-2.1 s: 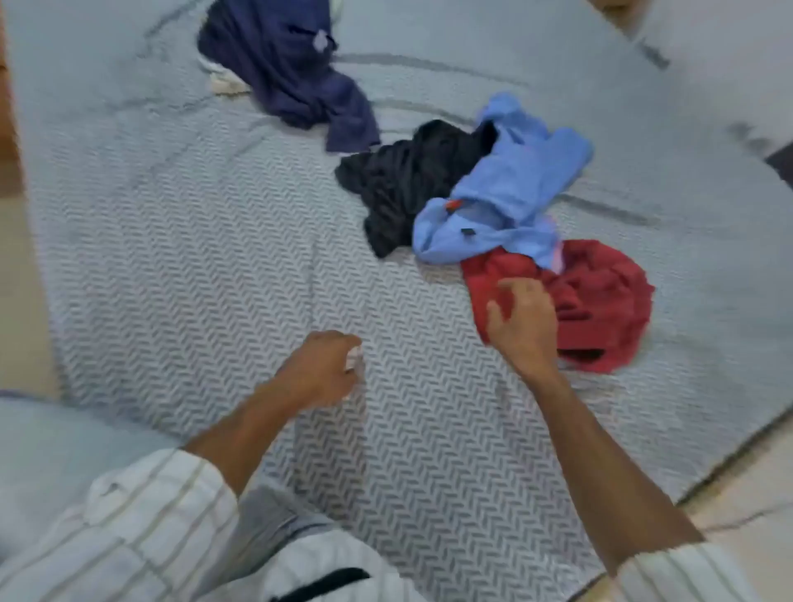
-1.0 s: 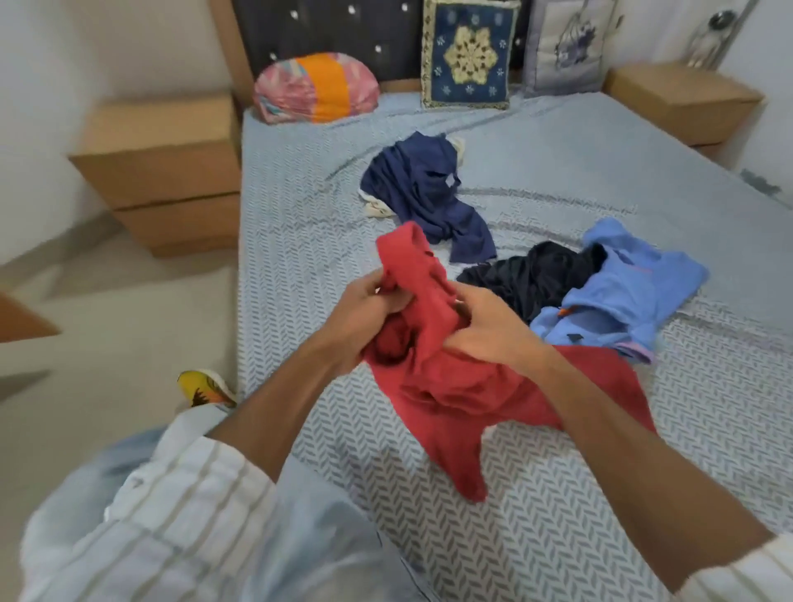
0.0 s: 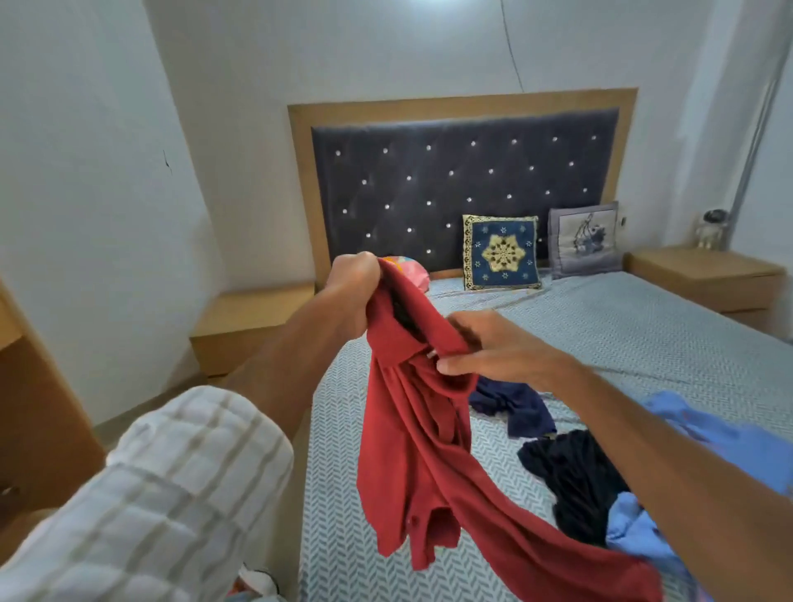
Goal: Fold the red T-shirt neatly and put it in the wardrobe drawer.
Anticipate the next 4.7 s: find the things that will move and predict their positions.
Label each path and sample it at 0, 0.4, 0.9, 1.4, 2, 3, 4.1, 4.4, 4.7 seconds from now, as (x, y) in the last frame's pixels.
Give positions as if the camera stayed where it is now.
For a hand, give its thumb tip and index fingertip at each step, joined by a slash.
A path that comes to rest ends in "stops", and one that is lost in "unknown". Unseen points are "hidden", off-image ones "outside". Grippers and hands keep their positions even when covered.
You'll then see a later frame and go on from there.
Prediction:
red polo T-shirt: (428, 447) (470, 420) (440, 453) (447, 365) (443, 354) (445, 344) (444, 473) (432, 372) (423, 268)
left hand: (377, 280)/(394, 271) (403, 367)/(418, 360) (405, 353)/(396, 333) (383, 279)/(360, 272) (334, 267)/(330, 258) (315, 227)/(329, 221) (354, 473)/(356, 479) (359, 328)/(369, 318) (320, 220)/(343, 207)
right hand: (438, 366)/(436, 348) (457, 259)/(447, 261) (490, 442)/(471, 398) (536, 233)/(528, 243) (607, 235)/(583, 227) (623, 209)/(593, 190) (563, 470)/(566, 477) (519, 316)/(508, 313) (545, 212)/(522, 196)

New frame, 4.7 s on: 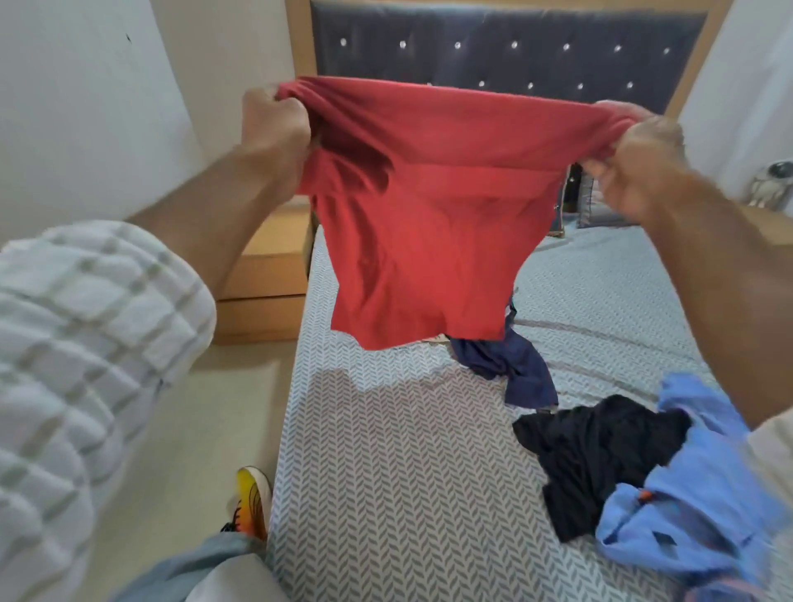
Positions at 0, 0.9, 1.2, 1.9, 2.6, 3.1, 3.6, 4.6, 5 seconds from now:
red polo T-shirt: (434, 211) (449, 550) (446, 545) (459, 574) (458, 567) (437, 540) (437, 540) (452, 539) (451, 553)
black garment: (595, 453) (595, 453) (595, 453) (595, 453) (595, 453) (611, 444) (662, 460) (658, 473) (658, 473)
light blue shirt: (694, 503) (694, 503) (694, 503) (694, 503) (694, 503) (731, 491) (769, 467) (689, 395) (689, 395)
left hand: (294, 130)/(326, 112) outside outside outside outside outside outside outside outside
right hand: (617, 147)/(588, 120) outside outside outside outside (609, 544)/(585, 482) (740, 561)/(739, 549) (681, 562)/(698, 562) (598, 532)/(607, 524)

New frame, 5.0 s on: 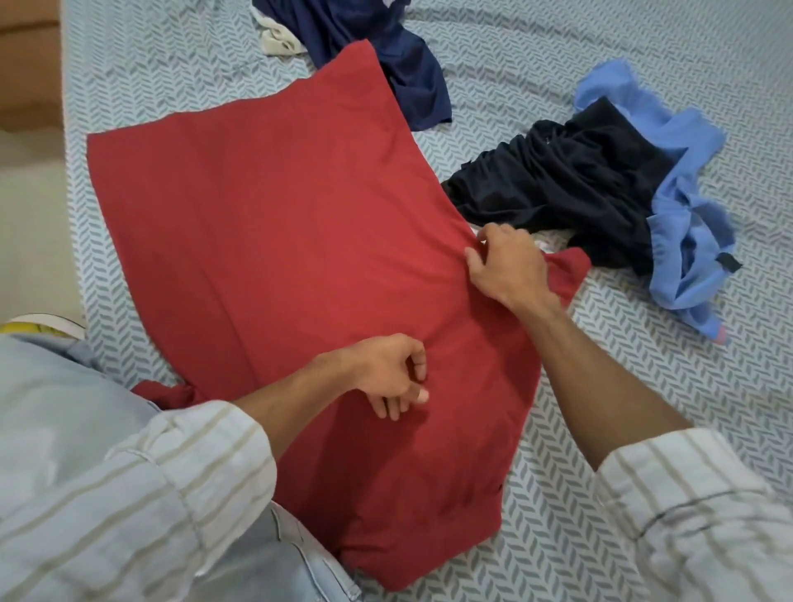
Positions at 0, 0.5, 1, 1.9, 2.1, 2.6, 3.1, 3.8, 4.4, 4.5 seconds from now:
red polo T-shirt: (322, 298) (360, 296) (341, 281) (360, 279) (361, 285) (345, 308) (297, 309) (284, 310) stops
left hand: (421, 395)/(417, 378) (399, 116)/(386, 106) (360, 56)/(366, 51) (372, 61)/(379, 47) (362, 87)/(361, 52) (179, 282)/(159, 255) (167, 348)/(150, 361) (156, 432)/(159, 437) (174, 341)/(136, 377) (165, 359)/(147, 380)
right hand: (473, 246)/(486, 238) (470, 236)/(481, 242) (467, 236)/(478, 243) (474, 239)/(482, 246) (471, 237)/(482, 242) (417, 251)/(448, 195) (86, 194)/(108, 194) (90, 135)/(90, 152) (90, 138)/(109, 129) (93, 129)/(102, 124)

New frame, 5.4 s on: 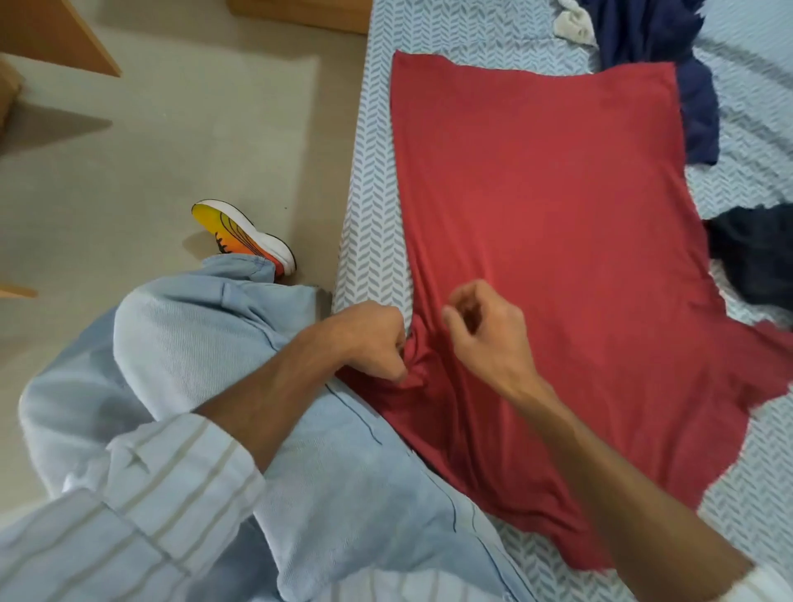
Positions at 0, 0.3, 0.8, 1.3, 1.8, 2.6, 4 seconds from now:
red polo T-shirt: (558, 298) (570, 317) (593, 315) (585, 299) (581, 291) (567, 273) (607, 313)
left hand: (406, 373)/(382, 363) (442, 343)/(442, 355) (493, 332)/(513, 307) (465, 343)/(484, 336) (460, 290)/(480, 298) (418, 84)/(399, 78) (521, 272)/(489, 283)
right hand: (450, 311)/(454, 308) (443, 387)/(435, 391) (576, 401)/(545, 382) (557, 413)/(565, 383) (597, 403)/(643, 373) (485, 307)/(497, 311) (554, 323)/(556, 331)

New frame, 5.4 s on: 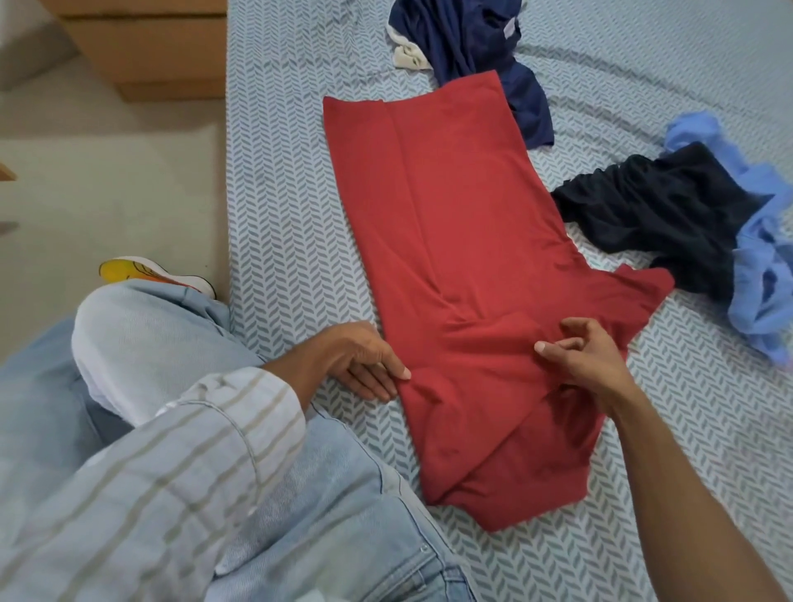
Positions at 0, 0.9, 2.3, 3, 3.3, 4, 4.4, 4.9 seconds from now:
red polo T-shirt: (477, 298) (476, 288) (474, 291) (468, 290) (462, 277) (438, 240) (437, 241) (472, 267)
left hand: (411, 384)/(398, 383) (406, 393)/(394, 393) (402, 382)/(394, 384) (399, 302)/(406, 295) (409, 302)/(438, 270) (423, 282)/(441, 264) (421, 282)/(438, 265) (428, 280)/(447, 262)
right hand: (532, 347)/(558, 327) (462, 487)/(469, 479) (433, 299)/(452, 291) (414, 249)/(421, 245) (403, 194)/(408, 185) (377, 112)/(383, 104) (377, 106)/(384, 96) (553, 219)/(558, 211)

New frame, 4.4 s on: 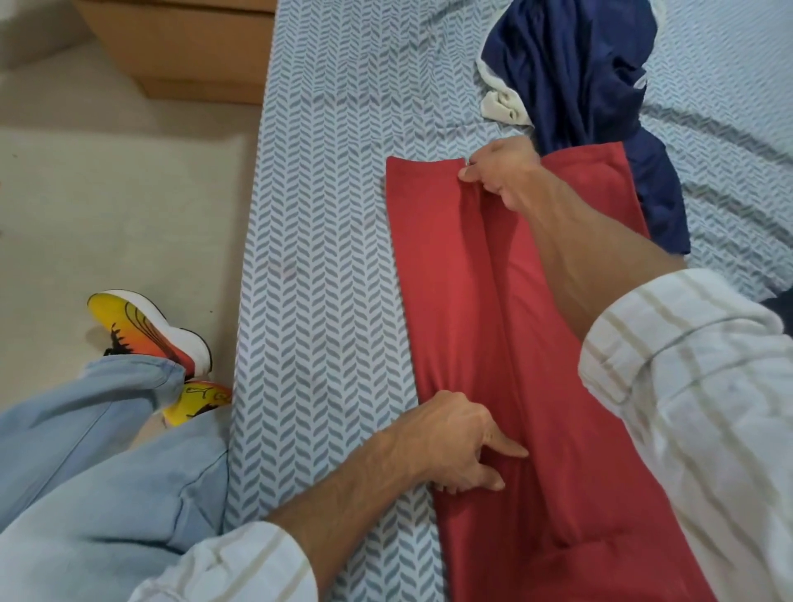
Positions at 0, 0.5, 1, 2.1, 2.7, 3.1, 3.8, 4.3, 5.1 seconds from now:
red polo T-shirt: (539, 416) (586, 464) (604, 498) (557, 529) (560, 466) (542, 448) (548, 456) (559, 524) (577, 599)
left hand: (507, 471)/(531, 441) (516, 470)/(545, 441) (528, 512)/(534, 500) (569, 493)/(557, 502) (564, 502)/(562, 502) (564, 511)/(566, 512) (557, 507)/(563, 516) (552, 496)/(551, 510) outside/(547, 599)
right hand: (458, 173)/(469, 162) (703, 389)/(707, 373) (730, 443)/(738, 454) (598, 546)/(582, 488) (566, 228)/(577, 248) (557, 147)/(545, 153) (500, 265)/(490, 232) (675, 539)/(683, 522) outside

